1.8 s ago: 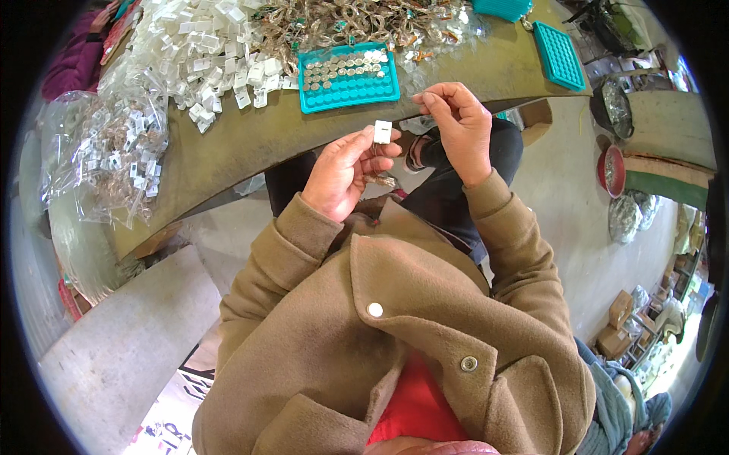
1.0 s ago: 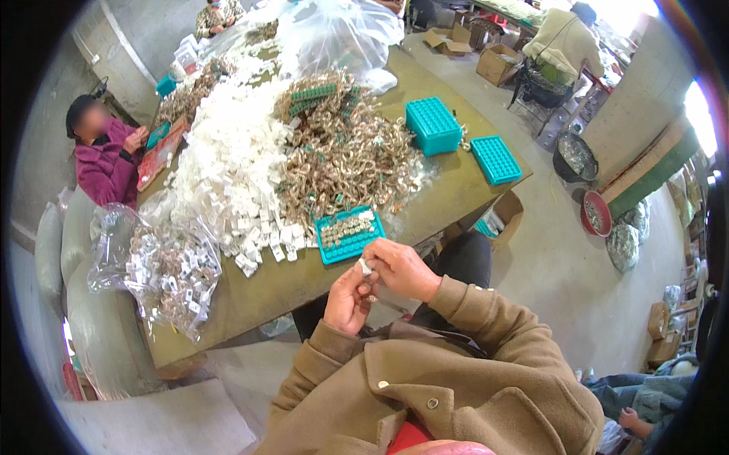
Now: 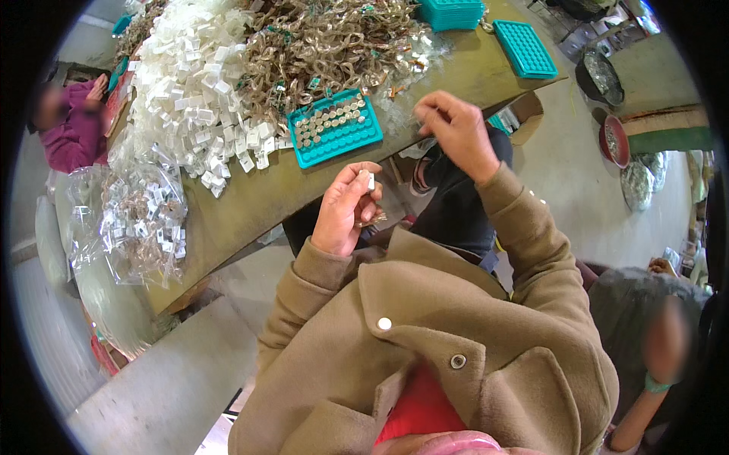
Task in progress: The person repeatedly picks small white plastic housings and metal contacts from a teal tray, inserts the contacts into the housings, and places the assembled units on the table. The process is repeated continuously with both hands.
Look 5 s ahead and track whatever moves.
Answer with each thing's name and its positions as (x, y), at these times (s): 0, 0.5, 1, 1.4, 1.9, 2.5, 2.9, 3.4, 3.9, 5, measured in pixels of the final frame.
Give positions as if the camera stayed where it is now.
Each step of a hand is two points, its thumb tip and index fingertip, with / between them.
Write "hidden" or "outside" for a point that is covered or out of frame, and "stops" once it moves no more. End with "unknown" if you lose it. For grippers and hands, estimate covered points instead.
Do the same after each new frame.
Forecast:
white housing with coiled LED wire attached: (370, 182) (371, 224) (363, 222) (323, 185) (311, 194) (289, 206) (238, 197) (249, 210) (263, 226) hidden
coiled LED wire with green circuit board: hidden hidden hidden (395, 87) (333, 162) (305, 179) (310, 185) (316, 199) (321, 207) (326, 206)
white hinged plastic housing: hidden hidden hidden hidden (231, 186) (231, 186) (231, 186) (226, 188) (227, 244) (245, 209)
left hand: (366, 176)/(375, 172) (373, 174)/(372, 178) (362, 174)/(364, 179) (347, 163)/(351, 153) (327, 169)/(325, 168) (306, 182)/(305, 178) (255, 174)/(256, 174) (244, 172)/(243, 171) (262, 195)/(270, 191) (290, 185)/(284, 167)
right hand: (418, 113)/(419, 112) (394, 87)/(405, 86) (422, 71)/(421, 68) (408, 69)/(398, 64) (324, 145)/(323, 135) (307, 172)/(307, 167) (307, 164)/(310, 163) (303, 185)/(308, 183) (286, 190)/(288, 183) (295, 179)/(298, 179)

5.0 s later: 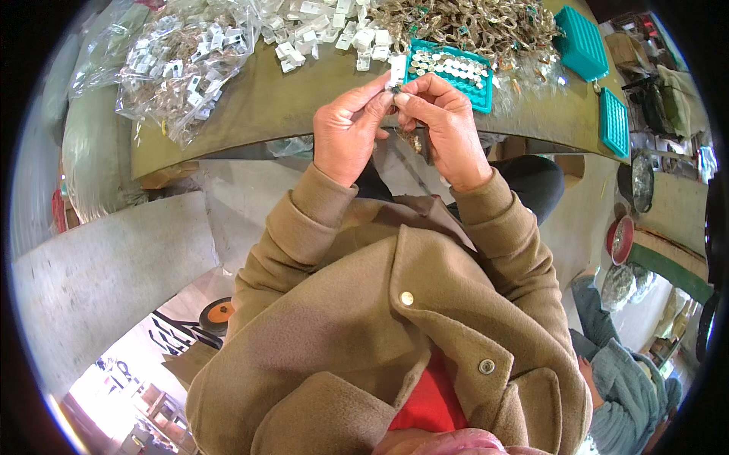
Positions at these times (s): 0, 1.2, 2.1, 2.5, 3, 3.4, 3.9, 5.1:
white housing with coiled LED wire attached: hidden (351, 125) (379, 132) (369, 122) (374, 124) (372, 129) (369, 121) hidden
coiled LED wire with green circuit board: (413, 139) (382, 167) (422, 135) (410, 127) (407, 129) (407, 135) (407, 130) (408, 124)
white hinged plastic housing: (395, 77) (375, 85) (400, 83) (387, 71) (389, 73) (388, 74) (376, 72) (400, 82)
silver button cell batteries: hidden hidden hidden hidden (405, 88) (390, 91) (384, 94) (401, 93)
left hand: (390, 98)/(388, 79) (356, 89)/(374, 83) (397, 104)/(404, 103) (383, 90)/(395, 88) (392, 95)/(397, 87) (389, 97)/(394, 90) (380, 87)/(389, 93) (402, 101)/(403, 87)
right hand: (402, 96)/(404, 98) (401, 105)/(407, 101) (433, 78)/(434, 73) (427, 76)/(422, 69) (413, 90)/(417, 79) (405, 96)/(402, 90) (417, 69)/(415, 65) (413, 94)/(415, 78)

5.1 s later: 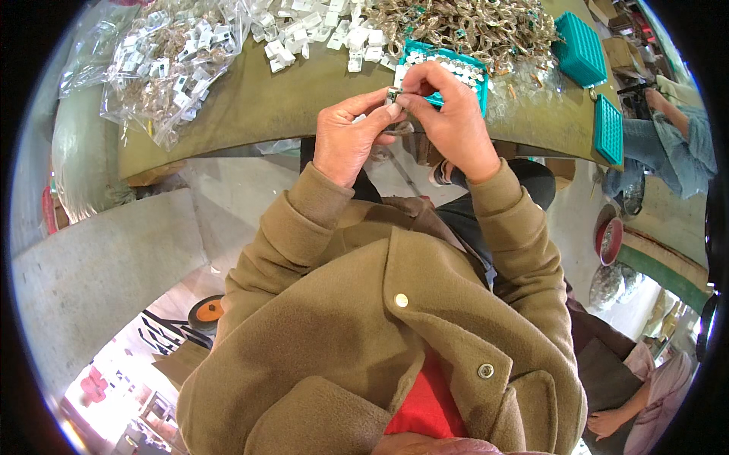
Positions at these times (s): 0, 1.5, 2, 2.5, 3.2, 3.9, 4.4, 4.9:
white housing with coiled LED wire attached: hidden hidden hidden (400, 162) (418, 168) (400, 163) (405, 165) (386, 156)
coiled LED wire with green circuit board: (400, 129) (411, 143) (427, 142) (430, 171) (434, 186) (423, 179) (426, 181) (413, 167)
white hinged plastic housing: (394, 91) (404, 111) (409, 129) (425, 137) (446, 142) (433, 128) (437, 128) (419, 126)
left hand: (394, 106)/(396, 90) (385, 94)/(399, 108) (400, 134)/(413, 134) (420, 137)/(431, 139) (438, 134)/(454, 147) (418, 119)/(436, 128) (423, 118)/(438, 127) (410, 115)/(419, 129)
right hand: (406, 98)/(408, 82) (412, 124)/(403, 93) (432, 151)/(433, 126) (486, 141)/(496, 125) (497, 134)/(500, 131) (475, 123)/(467, 117) (452, 126)/(449, 120) (434, 126)/(429, 122)

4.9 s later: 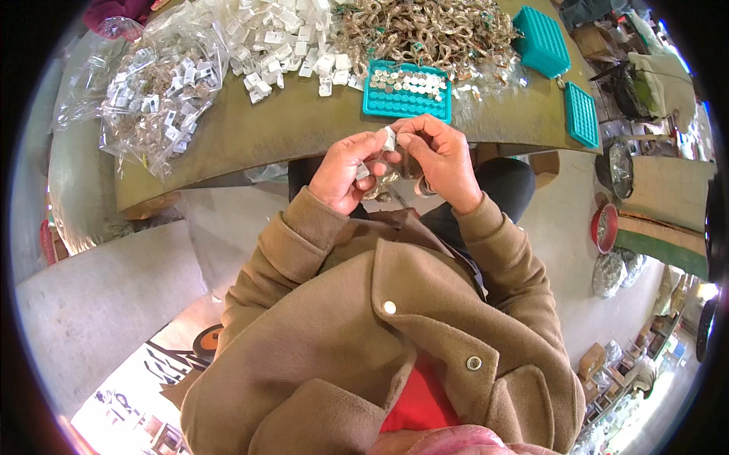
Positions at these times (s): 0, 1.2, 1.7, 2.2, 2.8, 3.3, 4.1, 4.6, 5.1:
coiled LED wire with green circuit board: hidden (429, 41) (376, 41) (341, 91) (347, 91) (355, 109) (389, 148) (361, 145) (366, 148)
white hinged plastic housing: hidden hidden hidden hidden hidden hidden (315, 89) (335, 97) (343, 95)
left hand: (378, 130)/(390, 142) (153, 38)/(159, 41) (340, 51)/(353, 32) (349, 80)/(342, 88) (345, 95)/(342, 98) (346, 116)/(349, 116) (330, 87)/(312, 88) (332, 116)/(333, 104) (336, 112)/(341, 92)
right hand: (403, 137)/(398, 135) (434, 30)/(428, 24) (406, 33)/(395, 23) (369, 78)/(353, 65) (350, 92)/(354, 90) (367, 100)/(372, 97) (377, 113)/(377, 110) (348, 109)/(349, 108) (369, 105)/(366, 106)

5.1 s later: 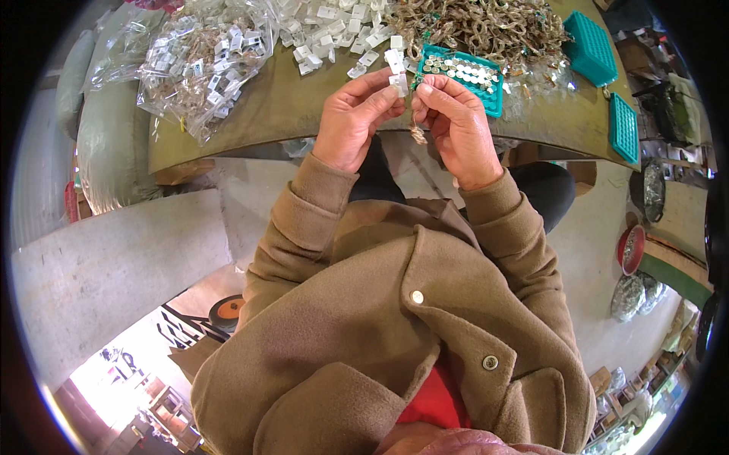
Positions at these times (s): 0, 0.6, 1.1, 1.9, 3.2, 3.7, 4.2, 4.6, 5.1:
coiled LED wire with green circuit board: (417, 130) (419, 128) (393, 119) (417, 127) (437, 131) (440, 132) (435, 128) (439, 127) (434, 131)
white hinged plastic housing: (396, 75) (414, 71) (391, 80) (397, 83) (425, 88) (430, 85) (432, 89) (428, 87) (426, 85)
left hand: (389, 90)/(394, 72) (407, 91)/(405, 71) (391, 85)/(399, 84) (381, 84)/(395, 81) (421, 98)/(432, 98) (429, 96)/(439, 95) (428, 106)/(433, 98) (422, 95)/(431, 97) (422, 95)/(431, 96)
right hand: (424, 87)/(420, 87) (416, 92)/(414, 93) (410, 102)/(410, 82) (416, 97)/(423, 88) (472, 78)/(472, 68) (469, 85)/(471, 77) (442, 105)/(443, 99) (466, 91)/(458, 82) (464, 81)/(460, 76)

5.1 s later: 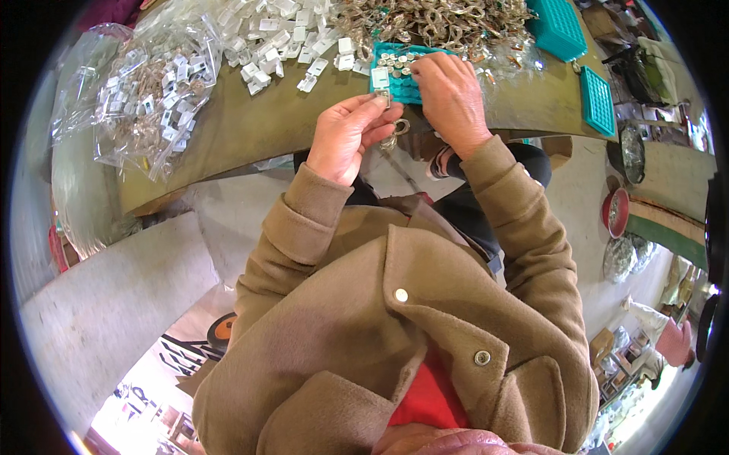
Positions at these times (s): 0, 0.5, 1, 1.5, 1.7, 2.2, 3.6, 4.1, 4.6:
coiled LED wire with green circuit board: (395, 133) (405, 134) (407, 142) (410, 150) (411, 154) hidden (416, 181) (411, 171) (403, 171)
white hinged plastic housing: (382, 86) (394, 92) (406, 94) (407, 101) (405, 107) (405, 115) (434, 141) (430, 125) (425, 129)
silver button cell batteries: (385, 99) (394, 102) (395, 106) (406, 114) (403, 120) hidden hidden hidden hidden
left hand: (377, 99)/(388, 97) (390, 107)/(400, 104) (394, 115)/(394, 94) (389, 112)/(403, 108) (383, 113)/(397, 111) (384, 107)/(406, 116) (430, 136)/(442, 146) (415, 117)/(437, 127) (416, 122)/(425, 135)
right hand: (422, 76)/(417, 71) (409, 99)/(406, 90) (408, 104)/(421, 93) (405, 93)/(398, 100) (411, 99)/(392, 104) (406, 134)/(399, 101) (472, 129)/(475, 124) (469, 118)/(461, 105) (445, 129)/(445, 121)

